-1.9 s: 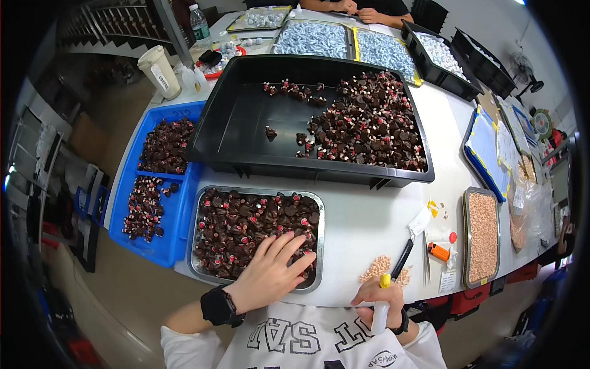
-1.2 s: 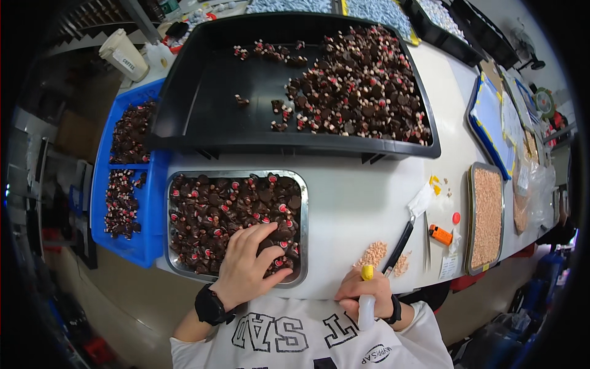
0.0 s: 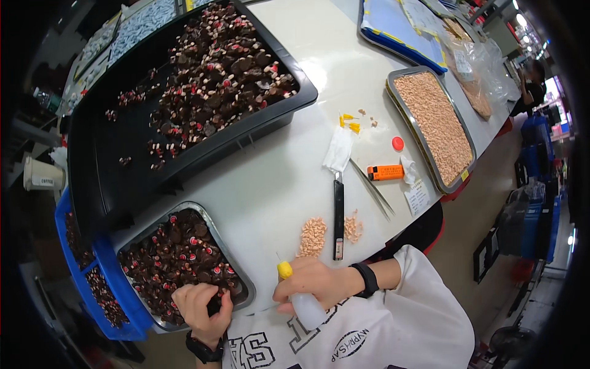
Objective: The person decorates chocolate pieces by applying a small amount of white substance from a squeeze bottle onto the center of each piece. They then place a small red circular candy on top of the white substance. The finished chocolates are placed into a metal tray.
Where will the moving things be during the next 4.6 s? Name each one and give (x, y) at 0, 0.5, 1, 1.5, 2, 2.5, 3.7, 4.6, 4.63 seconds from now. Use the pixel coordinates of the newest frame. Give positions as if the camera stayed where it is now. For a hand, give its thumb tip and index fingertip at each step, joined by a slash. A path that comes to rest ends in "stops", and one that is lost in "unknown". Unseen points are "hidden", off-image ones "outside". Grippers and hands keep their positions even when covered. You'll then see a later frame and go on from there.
translucent squeeze bottle with yellow tip: (302, 302) (332, 296) (334, 295) (336, 289) stops
brown chocolate-like piece with red dot: (215, 303) (271, 305) (270, 294) (278, 288) stops
left hand: (220, 294)/(213, 290) (257, 323)/(255, 306) (277, 308)/(262, 284) (281, 302)/(272, 275) (283, 299)/(275, 274) (283, 300)/(275, 274) (277, 300)/(270, 274) stops
right hand: (282, 309)/(281, 299) (315, 323)/(294, 297) (354, 323)/(298, 291) (364, 311)/(297, 289) (355, 298)/(302, 286) (353, 293)/(301, 283) (358, 296)/(303, 289) (354, 301)/(301, 289) (355, 301)/(301, 289)

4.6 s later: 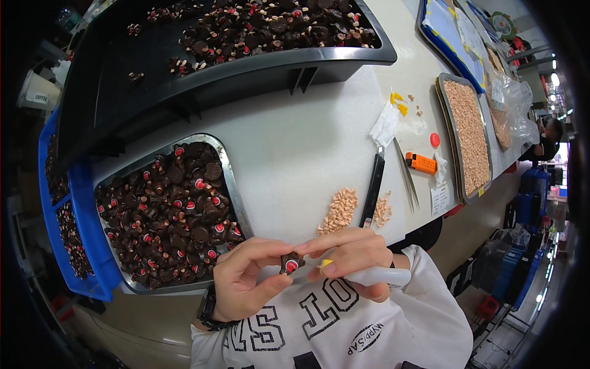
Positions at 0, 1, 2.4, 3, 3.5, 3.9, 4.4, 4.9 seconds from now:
translucent squeeze bottle with yellow tip: (370, 274) (377, 223) (340, 271) (424, 245) (400, 241) (401, 238) (409, 237) (339, 282)
brown chocolate-like piece with red dot: (291, 263) (289, 268) (296, 274) (299, 277) (295, 276) (295, 271) (292, 270) (293, 266)
left hand: (290, 280)/(286, 246) (288, 282)/(282, 250) (298, 283)/(292, 282) (302, 284)/(301, 274) (299, 285)/(292, 263) (298, 281)/(292, 261) (300, 284)/(283, 252) (300, 278)/(272, 245)
right hand: (389, 291)/(326, 270) (365, 214)/(370, 208) (313, 287)/(319, 268) (401, 232)/(418, 236) (386, 231)/(398, 229) (388, 226)/(400, 226) (391, 227)/(405, 226) (313, 273)/(324, 267)

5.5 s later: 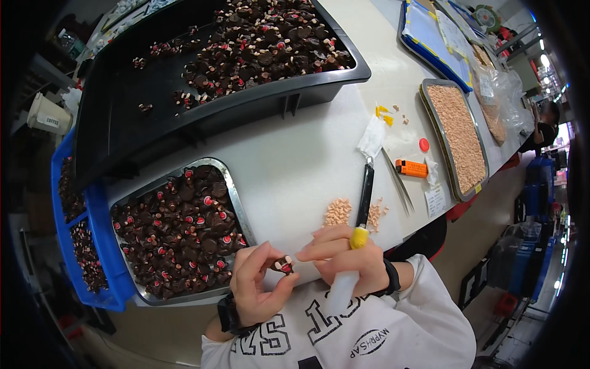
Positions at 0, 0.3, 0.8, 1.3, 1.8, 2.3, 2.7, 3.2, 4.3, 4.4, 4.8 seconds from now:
translucent squeeze bottle with yellow tip: (345, 281) (352, 289) (340, 286) (337, 289) (332, 291) (329, 288) (337, 286) (358, 290) (352, 284) stops
brown chocolate-like piece with red dot: (284, 266) (296, 273) hidden hidden hidden hidden hidden hidden hidden hidden hidden
brown chocolate-like piece with red dot: hidden hidden hidden hidden hidden (286, 275) (273, 265) (287, 270) stops
left hand: (299, 272)/(274, 248) (310, 279)/(296, 260) (109, 298)/(83, 289) (169, 269)/(152, 255) (187, 294)/(180, 290) (288, 287)/(273, 246) (276, 278)/(266, 252) (278, 281)/(284, 253) stops
right hand: (315, 270)/(326, 269) (326, 285)/(335, 282) (309, 286)/(321, 281) (311, 286)/(315, 284) (307, 290)/(314, 286) (299, 285)/(308, 279) (307, 291)/(319, 274) (369, 323)/(317, 279) (361, 301)/(310, 276) (360, 301)/(309, 276) (366, 304)/(310, 277)

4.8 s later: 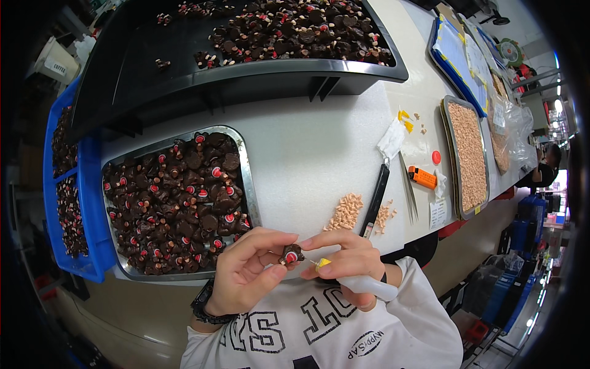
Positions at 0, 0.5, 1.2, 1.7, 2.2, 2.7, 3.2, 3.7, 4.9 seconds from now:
translucent squeeze bottle with yellow tip: (360, 282) (360, 282) (392, 250) (358, 256) (353, 254) (379, 290) (358, 290) (355, 290) (377, 294)
brown chocolate-like piece with red dot: (291, 255) (290, 255) (289, 257) (293, 262) (295, 266) (299, 273) (300, 279) (299, 280) (306, 287)
left hand: (281, 269)/(291, 237) (281, 269)/(289, 238) (281, 270)/(287, 241) (285, 274)/(291, 246) (286, 277)/(295, 249) (287, 284)/(294, 257) (289, 289)/(303, 269) (287, 290)/(301, 270) (293, 298)/(319, 278)
right hand: (373, 303)/(317, 269) (374, 301)/(318, 272) (367, 241)/(375, 237) (348, 249)/(348, 240) (344, 250)/(345, 239) (344, 287)/(350, 284) (322, 294)/(333, 289) (323, 296)/(332, 287) (334, 307)/(354, 293)

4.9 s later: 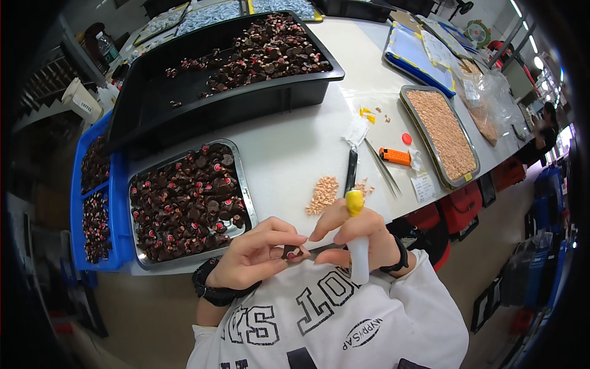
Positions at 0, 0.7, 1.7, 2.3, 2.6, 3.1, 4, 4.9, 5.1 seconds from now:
translucent squeeze bottle with yellow tip: (358, 247) (394, 188) (386, 189) (344, 238) (340, 242) (337, 240) (340, 248) stops
brown chocolate-like piece with red dot: (292, 252) (286, 251) (301, 252) (295, 238) stops
left hand: (283, 266)/(301, 240) (287, 268)/(286, 242) (300, 266)/(306, 243) (298, 248)/(294, 228) (300, 245)/(297, 232) (298, 249)/(298, 242) (304, 257)/(282, 234) (301, 251)/(286, 226) (302, 252)/(290, 228)
right hand: (319, 266)/(333, 246) (384, 191)/(387, 179) (380, 192)/(385, 182) (315, 236)/(339, 227) (310, 234)/(329, 229) (308, 241)/(323, 228) (309, 245)/(325, 235) stops

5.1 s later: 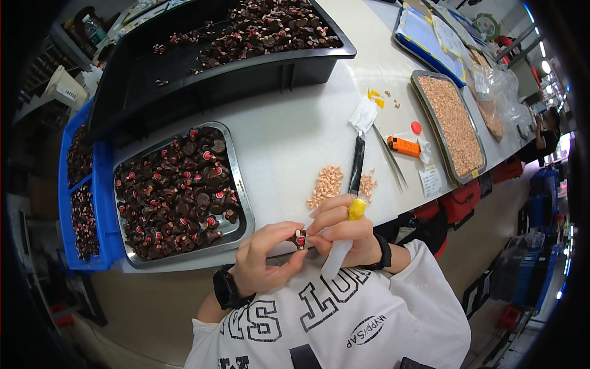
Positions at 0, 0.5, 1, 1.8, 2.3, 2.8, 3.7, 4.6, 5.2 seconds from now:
translucent squeeze bottle with yellow tip: (341, 248) (334, 254) (337, 255) (332, 259) (331, 260) (337, 254) (334, 258) (331, 256) (336, 252)
left hand: (301, 249)/(290, 227) (298, 250)/(291, 229) (298, 259)/(291, 229) (293, 262)/(286, 225) (289, 260)/(285, 218) (290, 258)/(289, 217) (288, 257)/(292, 223) (290, 251)/(294, 217) (293, 250)/(296, 217)
right hand: (309, 240)/(326, 235) (308, 253)/(317, 243) (309, 255)/(314, 247) (308, 258)/(314, 252) (304, 258)/(317, 251) (304, 257)/(321, 243) (306, 257)/(318, 249) (301, 257)/(321, 251) (303, 252)/(320, 248)

